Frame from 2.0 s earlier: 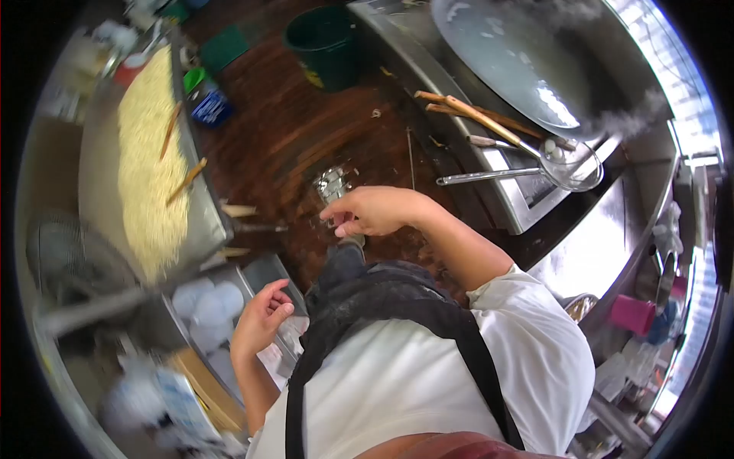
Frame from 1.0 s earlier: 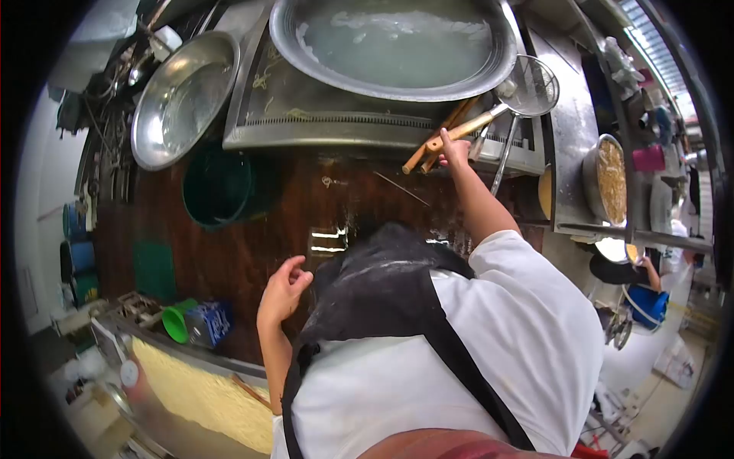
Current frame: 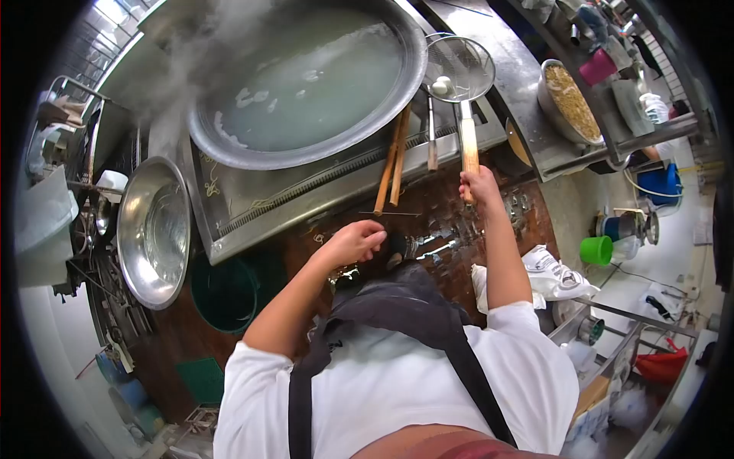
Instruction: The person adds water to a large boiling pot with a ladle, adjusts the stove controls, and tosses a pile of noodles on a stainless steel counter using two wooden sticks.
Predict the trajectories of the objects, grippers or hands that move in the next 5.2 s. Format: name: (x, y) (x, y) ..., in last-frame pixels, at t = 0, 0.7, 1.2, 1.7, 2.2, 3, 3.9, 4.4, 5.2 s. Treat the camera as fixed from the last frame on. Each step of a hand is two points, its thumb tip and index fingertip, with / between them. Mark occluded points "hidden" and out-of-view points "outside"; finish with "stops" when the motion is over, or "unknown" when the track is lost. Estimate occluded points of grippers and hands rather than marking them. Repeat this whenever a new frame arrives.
wooden-handled mesh strainer: (464, 103) (497, 92) (524, 82) (510, 79) (510, 73) (518, 70) (417, 7) (310, 37) (235, 139)
white egg: (443, 83) (458, 69) (490, 60) (477, 59) (448, 64) (454, 70) stops
white egg: (439, 88) (455, 83) (486, 73) (474, 71) (455, 76) (465, 77) stops
metal spatula: (431, 123) (431, 123) (431, 123) (431, 123) (431, 123) (434, 117) (447, 123) stops
left hand: (384, 236)/(382, 234) (485, 175)/(474, 173) (475, 183)/(467, 182) (475, 173)/(467, 171) (468, 171)/(452, 170) (440, 156)/(437, 153) (404, 189)/(392, 178) (309, 286)/(304, 282) (255, 299)/(250, 286)
right hand: (461, 173)/(464, 173) (521, 178)/(521, 171) (551, 178)/(551, 169) (523, 163)/(527, 153) (517, 160)/(530, 145) (521, 162)/(533, 149) (440, 59)/(446, 57) (324, 58)/(325, 60) (270, 206)/(273, 200)

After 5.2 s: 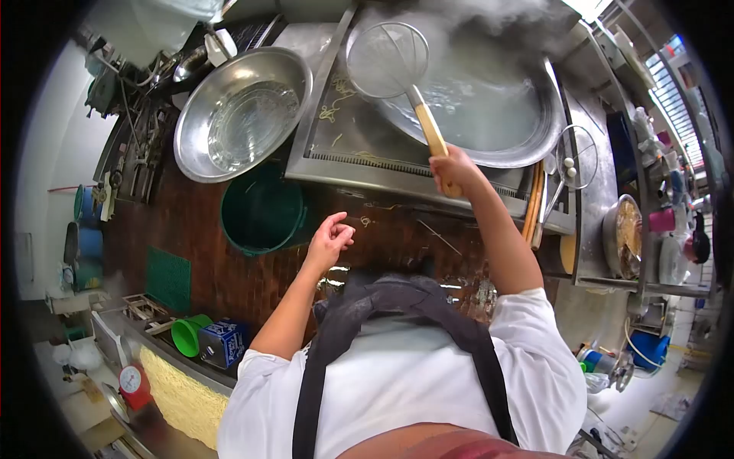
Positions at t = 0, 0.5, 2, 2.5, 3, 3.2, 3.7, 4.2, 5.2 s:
wooden-handled mesh strainer: (412, 92) (380, 119) (469, 114) (430, 113) (389, 125) (392, 125) (548, 68) (517, 109) (409, 132)
left hand: (350, 230)/(345, 216) (342, 215)/(340, 203) (374, 199)/(372, 191) (353, 214)/(352, 203) (340, 223)/(339, 213) (356, 211)/(352, 201) (376, 193)/(370, 184) (366, 204)/(363, 195) (332, 240)/(334, 228)
right hand: (430, 164)/(433, 161) (428, 222)/(429, 204) (485, 160)/(488, 166) (457, 201)/(460, 198) (433, 228)/(435, 210) (440, 218)/(440, 200) (545, 115)/(548, 111) (530, 151)/(531, 155) (429, 230)/(435, 221)

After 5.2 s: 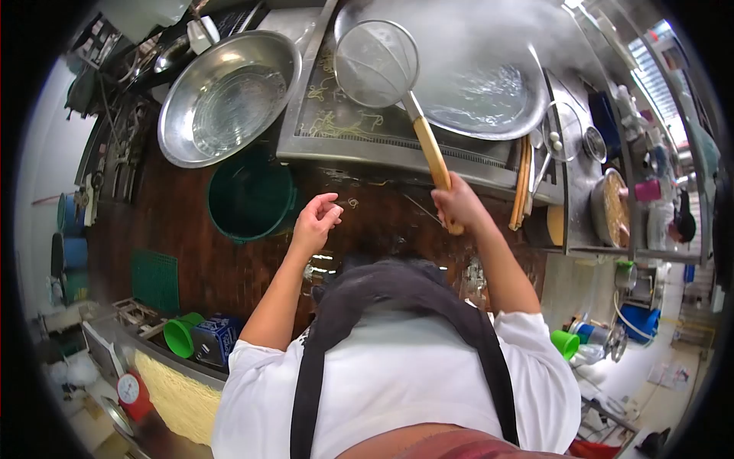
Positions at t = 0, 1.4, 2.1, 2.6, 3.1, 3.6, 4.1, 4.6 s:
wooden-handled mesh strainer: (409, 100) (606, 179) (607, 190) (606, 188) (628, 196) (579, 171) (565, 163) (560, 165)
all-metal wire skimmer: (549, 157) (549, 157) (550, 158) (551, 160) (575, 148) (570, 138) (568, 151) (555, 160)
white egg: (554, 137) (554, 137) (556, 137) (554, 138) (572, 120) (567, 112) (564, 125) (553, 134)
white egg: (557, 146) (557, 146) (559, 146) (558, 147) (575, 129) (570, 120) (567, 135) (556, 142)
left hand: (336, 209)/(336, 197) (540, 242)/(525, 244) (518, 231)/(514, 234) (542, 232)/(531, 232) (568, 215)/(557, 218) (556, 209)/(548, 212) (553, 222)/(548, 224) (536, 224)/(527, 234)
right hand: (433, 194)/(438, 186) (578, 243)/(579, 237) (578, 249)/(580, 247) (577, 249)/(579, 246) (591, 248)/(598, 246) (558, 211)/(557, 213) (548, 204)/(545, 205) (543, 206)/(536, 209)

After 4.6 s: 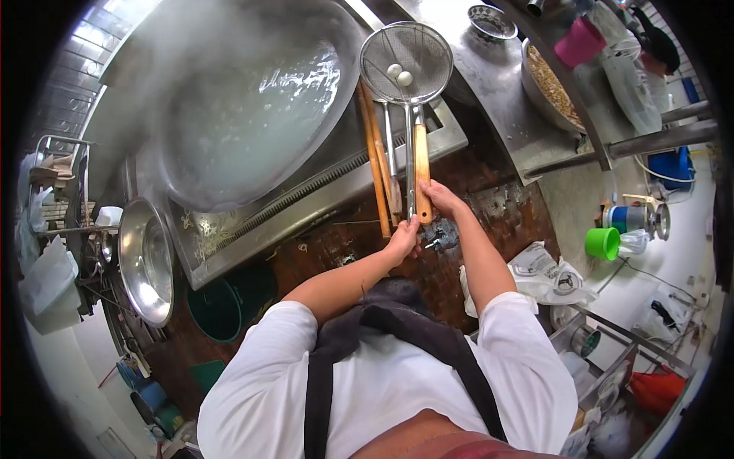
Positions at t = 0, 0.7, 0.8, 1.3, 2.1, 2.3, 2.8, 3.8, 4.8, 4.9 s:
steel saucepan-style ladle: hidden outside outside outside (197, 338) (203, 326) (224, 297) (211, 305) (133, 358) (133, 353)
left hand: (417, 215)/(418, 230) (430, 238)/(419, 237) (432, 253)/(424, 251) (355, 250)/(368, 247) (214, 331)/(222, 335) (220, 321)/(224, 325) (241, 303)/(244, 305) (232, 312)/(233, 309) (156, 369)/(156, 369) (155, 365)/(154, 365)
right hand: (419, 183)/(417, 188) (546, 36)/(530, 43) (556, 4)/(543, 24) (515, 23)/(504, 32) (195, 321)/(203, 312) (190, 296)/(195, 298) (212, 273)/(215, 269) (204, 305)/(200, 306) (157, 320)/(154, 316) (158, 310)/(157, 307)

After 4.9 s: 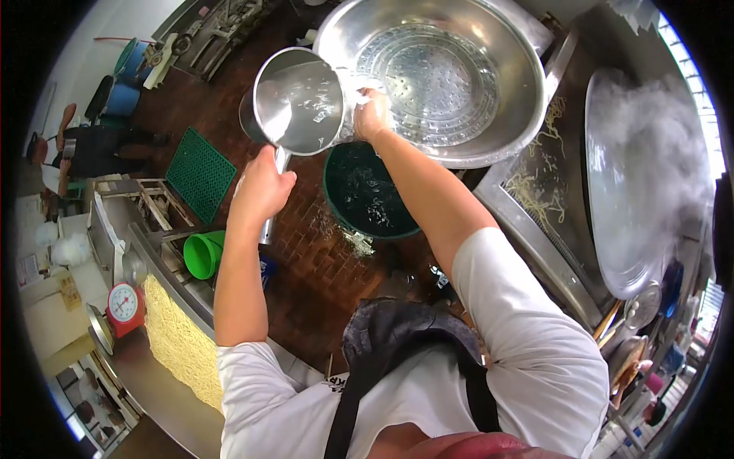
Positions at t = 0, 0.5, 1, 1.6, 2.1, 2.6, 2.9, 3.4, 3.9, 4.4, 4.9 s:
steel saucepan-style ladle: (296, 102) (446, 68) (277, 115) hidden hidden (312, 171) (257, 127) (241, 54) (363, 173) (374, 187) (383, 201)
left hand: (291, 174)/(277, 162) (420, 118)/(416, 118) (301, 152)/(296, 166) (362, 188)/(354, 192) (385, 202)/(382, 201) (324, 228)/(315, 224) (263, 192)/(250, 179) (258, 104)/(243, 97) (368, 196)/(357, 198) (393, 192)/(388, 189) (371, 213)/(369, 207)
right hand: (359, 99)/(360, 93) (434, 155)/(441, 160) (504, 175)/(518, 160) (471, 187)/(473, 177) (468, 184)/(470, 170) (458, 186)/(460, 174) (335, 147)/(333, 141) (404, 76)/(392, 54) (478, 183)/(478, 168) stops

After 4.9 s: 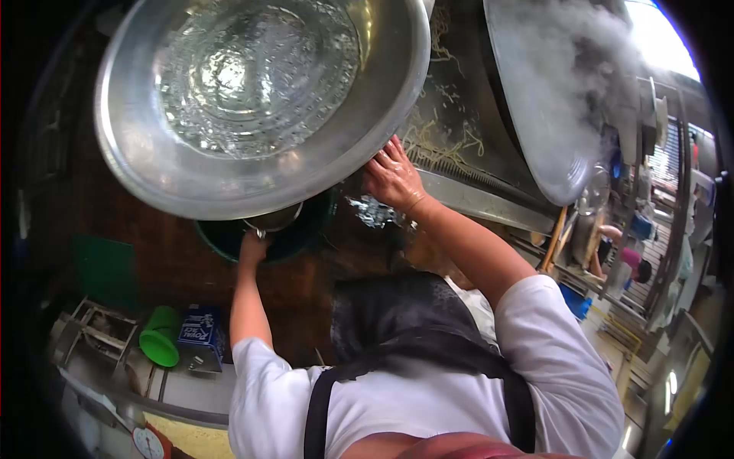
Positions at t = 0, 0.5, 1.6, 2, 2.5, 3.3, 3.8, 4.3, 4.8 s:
steel saucepan-style ladle: (273, 217) (180, 302) outside outside outside outside outside (239, 90) (151, 371)
noodle scraps: (442, 135) (442, 135) (442, 135) (442, 135) (442, 135) (442, 135) (442, 135) (470, 174) (429, 157)
left hand: (268, 239)/(263, 232) (236, 368)/(222, 364) outside outside outside outside (472, 13)/outside (290, 249)/(268, 221) (211, 395)/(197, 380)
right hand: (369, 178)/(366, 159) (375, 179)/(375, 161) (385, 177)/(382, 162) (388, 176)/(383, 160) (390, 175)/(385, 161) (387, 174)/(386, 160) (382, 177)/(381, 165) (419, 158)/(420, 131) (425, 63)/(442, 42)

